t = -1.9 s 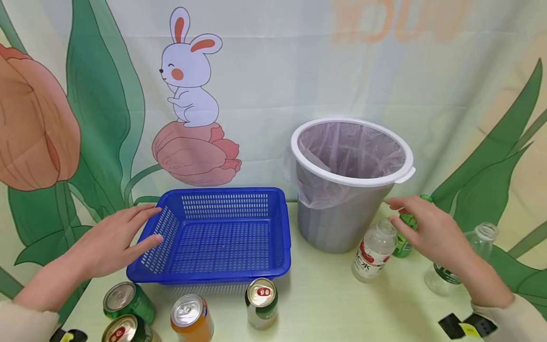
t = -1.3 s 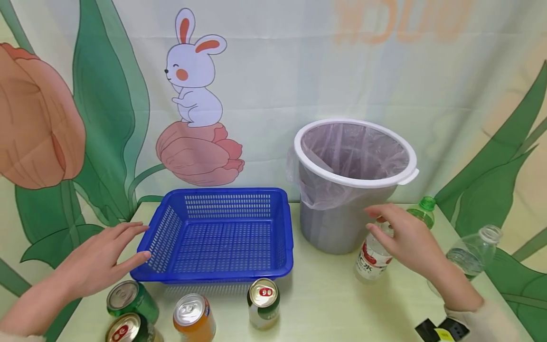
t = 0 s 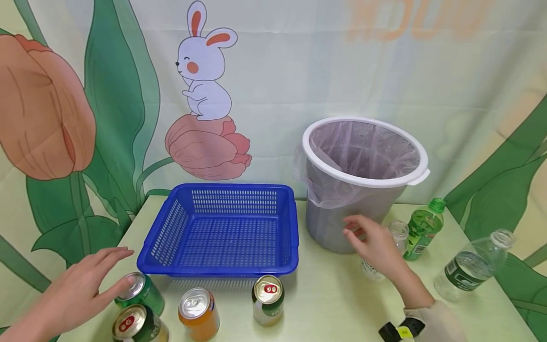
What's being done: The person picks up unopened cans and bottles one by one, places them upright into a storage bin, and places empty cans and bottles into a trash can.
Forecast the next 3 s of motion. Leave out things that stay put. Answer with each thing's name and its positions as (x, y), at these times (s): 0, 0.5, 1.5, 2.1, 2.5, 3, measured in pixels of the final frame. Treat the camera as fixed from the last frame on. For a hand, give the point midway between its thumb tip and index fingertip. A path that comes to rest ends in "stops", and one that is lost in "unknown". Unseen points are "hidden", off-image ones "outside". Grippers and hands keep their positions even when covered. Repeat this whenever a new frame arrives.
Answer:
left hand: (146, 255) (148, 269) (149, 292) (148, 297) (152, 303) (156, 307)
right hand: (331, 220) (320, 224) (307, 225) (296, 223) (292, 223) (287, 223)

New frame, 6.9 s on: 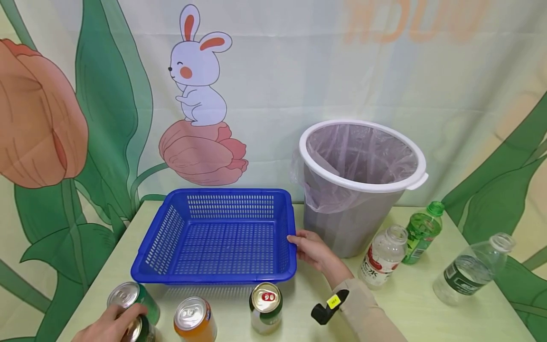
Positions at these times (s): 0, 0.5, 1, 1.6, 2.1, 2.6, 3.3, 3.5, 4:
dark green can with gold top: (139, 332) (148, 321) (153, 307) (155, 291) (161, 273) (167, 259) (173, 245) (173, 242) (177, 236)
left hand: (160, 316) (167, 304) (166, 291) (167, 277) (173, 260) (177, 245) (181, 232) (181, 229) (186, 224)

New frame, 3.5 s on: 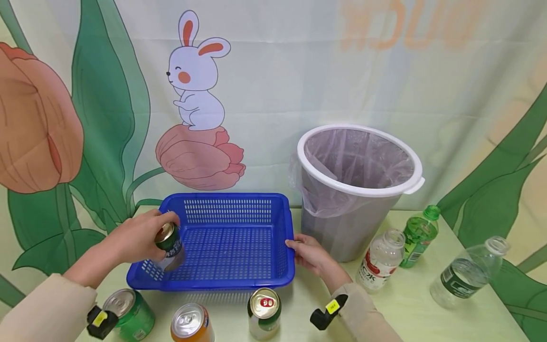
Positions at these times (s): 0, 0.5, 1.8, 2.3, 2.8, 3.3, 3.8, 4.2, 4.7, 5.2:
dark green can with gold top: (170, 247) (174, 240) (180, 233) (182, 230) (185, 227) (187, 225) (189, 224) stops
left hand: (178, 234) (183, 228) (189, 220) (190, 217) (192, 213) (194, 211) (195, 211) (195, 210) stops

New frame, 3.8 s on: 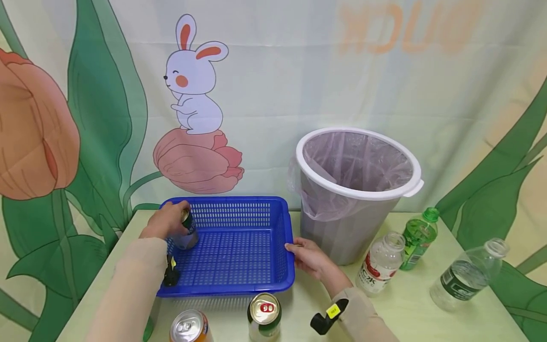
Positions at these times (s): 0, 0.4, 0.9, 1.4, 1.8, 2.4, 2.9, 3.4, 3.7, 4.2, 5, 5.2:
left hand: (193, 215) (193, 214) (194, 212) (194, 210) (194, 210) (192, 208) (190, 204) (191, 209) (191, 211) (190, 220) (184, 247) (182, 253)

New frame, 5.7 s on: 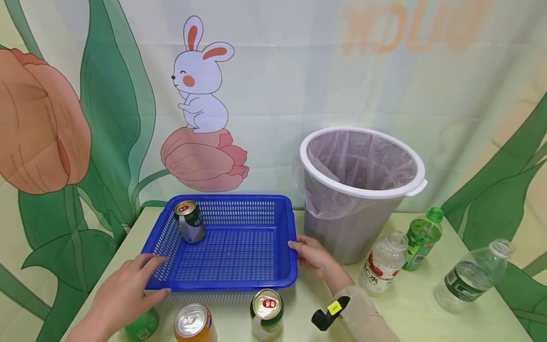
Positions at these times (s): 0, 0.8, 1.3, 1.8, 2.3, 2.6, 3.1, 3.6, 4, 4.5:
left hand: (175, 264) (156, 281) (153, 289) (152, 291) (150, 294) (151, 294) (150, 295) (151, 295) (151, 297) (149, 299)

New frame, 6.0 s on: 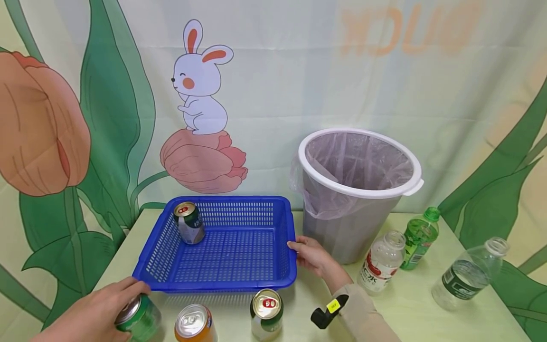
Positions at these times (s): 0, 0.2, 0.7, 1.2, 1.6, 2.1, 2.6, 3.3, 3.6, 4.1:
bright green soda can: (138, 317) (138, 315) (139, 305) (141, 296) (143, 289) (152, 273) (158, 261) (173, 252) (180, 251) (185, 250)
left hand: (153, 302) (153, 301) (153, 292) (155, 282) (156, 275) (161, 262) (167, 252) (181, 242) (188, 241) (193, 241)

